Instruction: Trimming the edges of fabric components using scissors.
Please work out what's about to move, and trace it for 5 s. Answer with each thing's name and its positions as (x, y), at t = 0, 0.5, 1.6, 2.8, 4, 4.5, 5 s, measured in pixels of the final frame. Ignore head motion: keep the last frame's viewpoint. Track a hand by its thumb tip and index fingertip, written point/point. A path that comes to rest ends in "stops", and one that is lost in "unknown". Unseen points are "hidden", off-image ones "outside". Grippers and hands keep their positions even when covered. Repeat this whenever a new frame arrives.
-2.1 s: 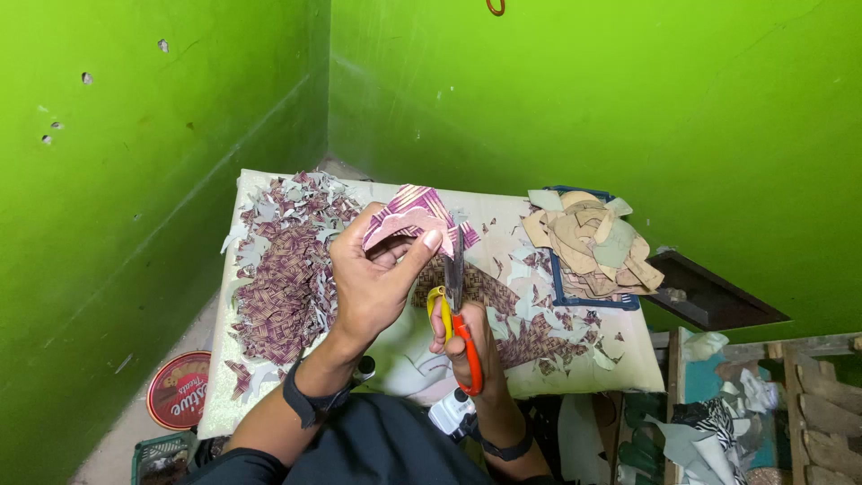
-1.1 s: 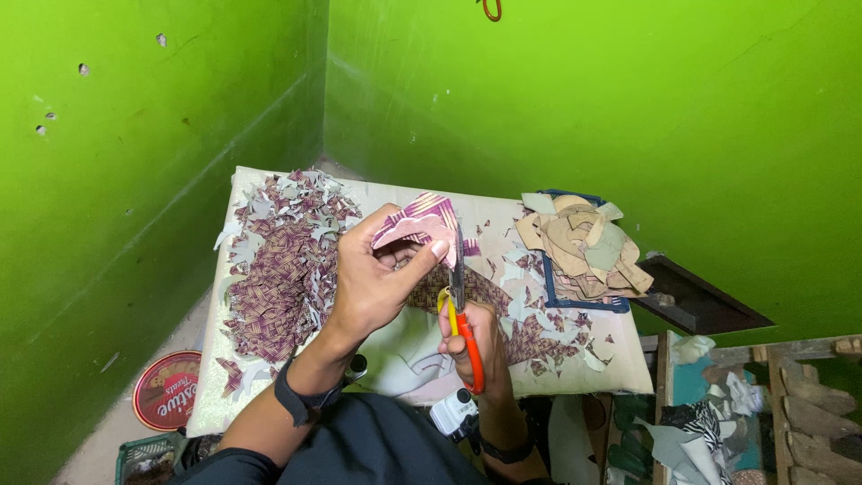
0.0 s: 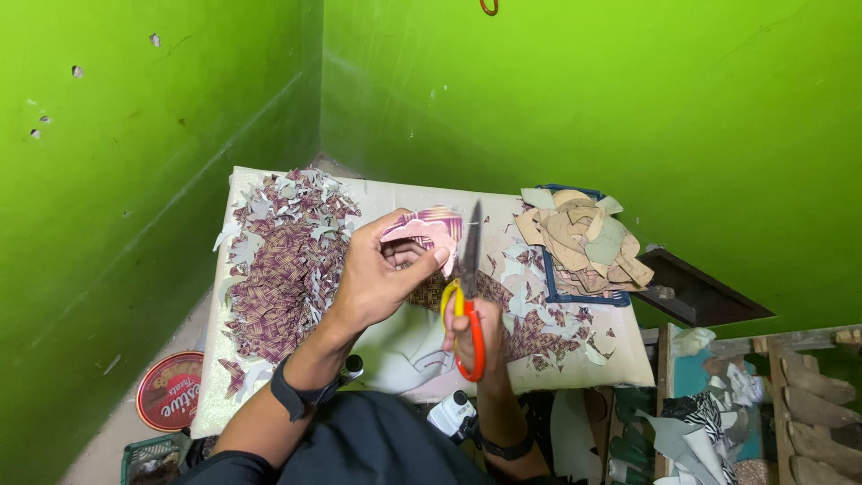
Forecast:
scissors with orange and yellow handles: (467, 291) (514, 287) (444, 308) (445, 317) (449, 311) (446, 310) (456, 323)
pink template with purple patterned fabric piece: (430, 230) (447, 273) (397, 229) (419, 242) stops
left hand: (442, 252)/(441, 228) (446, 300)/(450, 277) (398, 239)/(396, 224) (421, 251)/(412, 241) (430, 260)/(426, 247) (432, 259)/(428, 245) (424, 258)/(429, 246)
right hand: (453, 314)/(449, 323) (459, 293)/(483, 292) (436, 326)/(446, 311) (453, 365)/(439, 341) (451, 355)/(439, 331) (429, 334)/(438, 341) (449, 356)/(447, 337)

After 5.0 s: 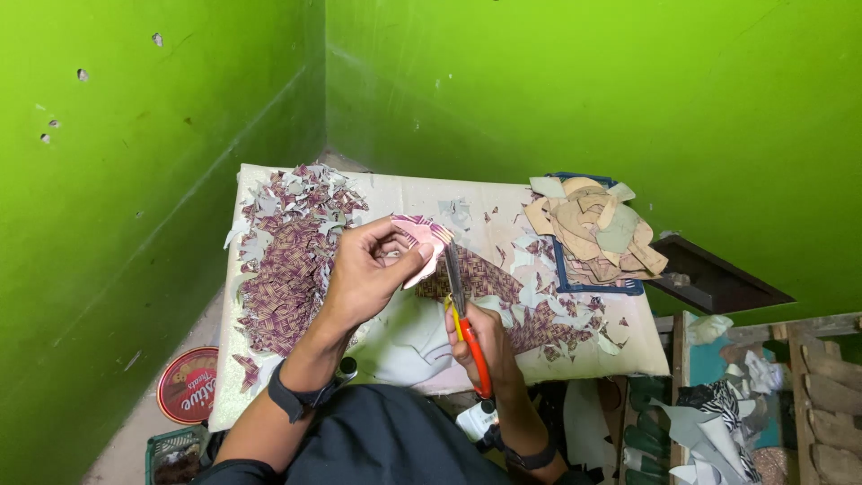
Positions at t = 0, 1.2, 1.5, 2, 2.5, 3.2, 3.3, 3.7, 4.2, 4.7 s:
scissors with orange and yellow handles: (461, 314) (460, 314) (461, 312) (463, 311) (493, 309) (553, 279) (567, 276) (555, 286) (560, 275) (554, 269)
pink template with purple patterned fabric piece: (424, 238) (425, 247) (428, 255) (437, 260) (447, 267) (502, 275) (515, 269) (561, 229) (574, 227) (573, 222)
left hand: (426, 249)/(431, 237) (428, 259)/(424, 259) (430, 272)/(420, 275) (439, 275)/(429, 279) (448, 282)/(442, 284) (502, 275)/(499, 266) (516, 268)/(515, 259) (561, 230)/(556, 227) (574, 230)/(566, 225) (572, 227)/(564, 224)
right hand: (453, 347)/(452, 328) (450, 344)/(459, 341) (464, 353)/(465, 335) (463, 353)/(459, 331) (466, 331)/(478, 339) (510, 282)/(532, 283) (524, 280)/(545, 279) (552, 308)/(550, 293) (560, 298)/(551, 290) (568, 297)/(543, 288)

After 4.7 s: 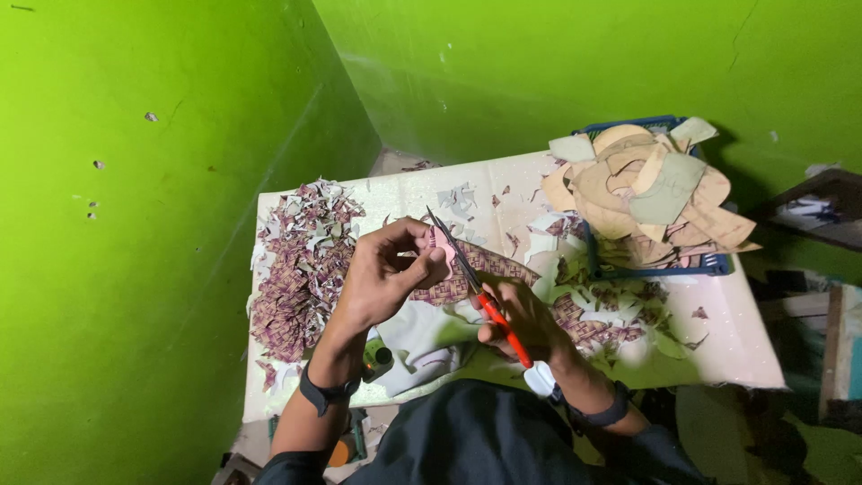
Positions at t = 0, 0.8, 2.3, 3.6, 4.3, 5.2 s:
scissors with orange and yellow handles: (478, 288) (503, 251) (509, 236) (503, 305) (502, 318) (505, 311)
pink template with purple patterned fabric piece: (443, 245) (435, 246) (444, 275) (422, 249) (419, 266) (417, 278)
left hand: (438, 253)/(434, 248) (423, 246)/(416, 238) (439, 304)/(447, 258) (423, 274)/(416, 224) (428, 281)/(427, 236) (431, 291)/(425, 239)
right hand: (479, 328)/(483, 307) (455, 276)/(476, 264) (462, 251)/(484, 245) (502, 345)/(500, 317) (505, 361)/(501, 319) (489, 343)/(499, 326)

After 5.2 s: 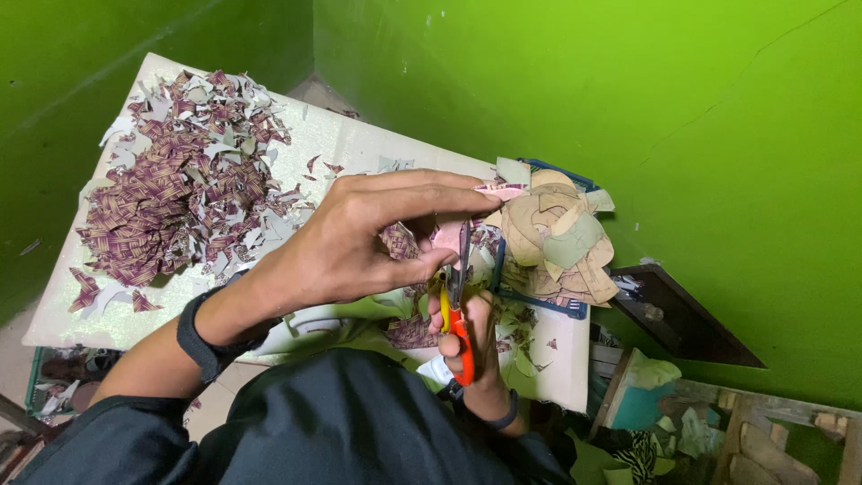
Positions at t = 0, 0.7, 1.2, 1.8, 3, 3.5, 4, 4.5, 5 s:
scissors with orange and yellow handles: (457, 299) (455, 301) (454, 301) (492, 311) (492, 316) (486, 315) (482, 312) (478, 310) (447, 288)
pink template with purple patterned fabric piece: (451, 232) (445, 236) (449, 233) (412, 229) (406, 265) (407, 272) (411, 272) (417, 264) (376, 181)
left hand: (453, 250)/(489, 196) (441, 257)/(483, 203) (442, 263)/(479, 210) (357, 272)/(456, 232) (359, 300)/(444, 273) (365, 305)/(453, 276) (367, 308)/(459, 283) (378, 297)/(460, 273) (377, 192)/(390, 161)
right hand: (439, 324)/(435, 311) (435, 323)/(434, 313) (456, 355)/(433, 324) (526, 365)/(481, 321) (530, 364)/(496, 334) (529, 366)/(499, 336) (526, 360)/(495, 332) (517, 357)/(476, 322) (448, 322)/(443, 305)

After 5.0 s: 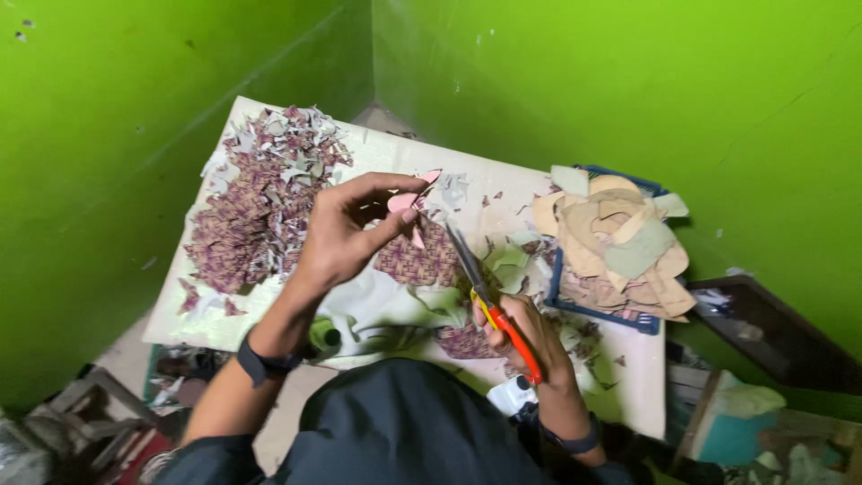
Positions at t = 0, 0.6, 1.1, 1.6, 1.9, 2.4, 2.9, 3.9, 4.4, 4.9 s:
scissors with orange and yellow handles: (488, 302) (470, 314) (467, 312) (462, 305) (459, 296) (470, 312) (464, 311) (454, 298) (447, 280) (463, 282)
pink template with purple patterned fabric piece: (409, 203) (413, 218) (401, 216) (410, 228) (407, 228) (398, 210) (403, 212) (424, 223) (430, 208) (435, 207)
left hand: (411, 213)/(421, 184) (411, 231)/(399, 204) (399, 227)/(389, 199) (408, 241)/(394, 210) (405, 242)/(391, 202) (394, 225)/(377, 190) (396, 222)/(378, 191) (418, 232)/(390, 193) (428, 225)/(395, 191) (428, 218)/(401, 187)
right hand: (488, 336)/(485, 318) (451, 340)/(477, 326) (451, 342)/(480, 328) (442, 338)/(476, 322) (431, 332)/(470, 304) (454, 351)/(484, 333) (449, 346)/(475, 331) (427, 330)/(460, 307) (429, 318)/(448, 298) (437, 321)/(460, 292)

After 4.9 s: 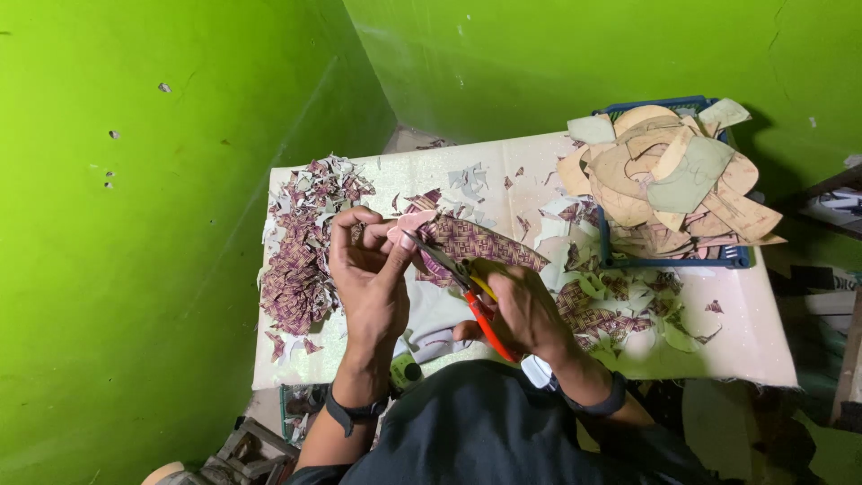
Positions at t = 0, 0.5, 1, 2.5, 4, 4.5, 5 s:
scissors with orange and yellow handles: (469, 286) (464, 282) (465, 276) (566, 310) (566, 310) (566, 310) (544, 307)
pink template with purple patterned fabric piece: (414, 225) (411, 221) (414, 218) (389, 336) (287, 296) (379, 310) (455, 301)
left hand: (409, 238)/(377, 218) (414, 235)/(393, 207) (416, 233)/(416, 218) (391, 341)/(371, 315) (280, 294)/(272, 281) (374, 304)/(370, 294) (444, 295)/(439, 290)
right hand: (452, 331)/(481, 292) (453, 329)/(477, 301) (449, 320)/(478, 299) (438, 343)/(428, 318) (305, 297)/(308, 283) (419, 315)/(426, 311) (550, 315)/(556, 305)

